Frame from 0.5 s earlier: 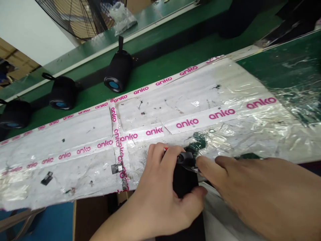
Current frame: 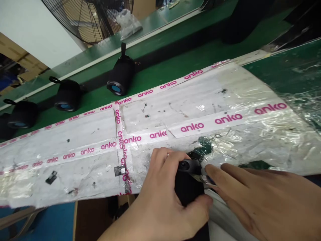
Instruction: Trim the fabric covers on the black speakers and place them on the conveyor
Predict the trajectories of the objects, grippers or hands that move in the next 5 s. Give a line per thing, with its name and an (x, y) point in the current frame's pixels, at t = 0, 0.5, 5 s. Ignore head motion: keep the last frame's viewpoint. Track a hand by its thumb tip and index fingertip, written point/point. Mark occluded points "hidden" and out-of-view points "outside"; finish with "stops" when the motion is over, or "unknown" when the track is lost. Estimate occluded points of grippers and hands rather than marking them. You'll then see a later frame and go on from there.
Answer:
black fabric-covered speaker: (190, 191) (189, 188) (67, 100)
black fabric-covered speaker: (245, 19) (245, 19) (174, 22)
blue-handled snips: (205, 180) (203, 181) outside
left hand: (200, 197)/(192, 166) (198, 197)/(192, 166) (77, 102)/(67, 100)
right hand: (225, 192)/(205, 178) (234, 198)/(204, 181) outside

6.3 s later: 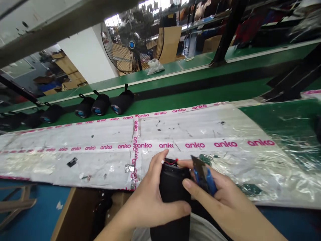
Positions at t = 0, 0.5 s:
black fabric-covered speaker: (173, 201) (164, 199)
left hand: (190, 214)/(164, 150) (174, 199)/(160, 149)

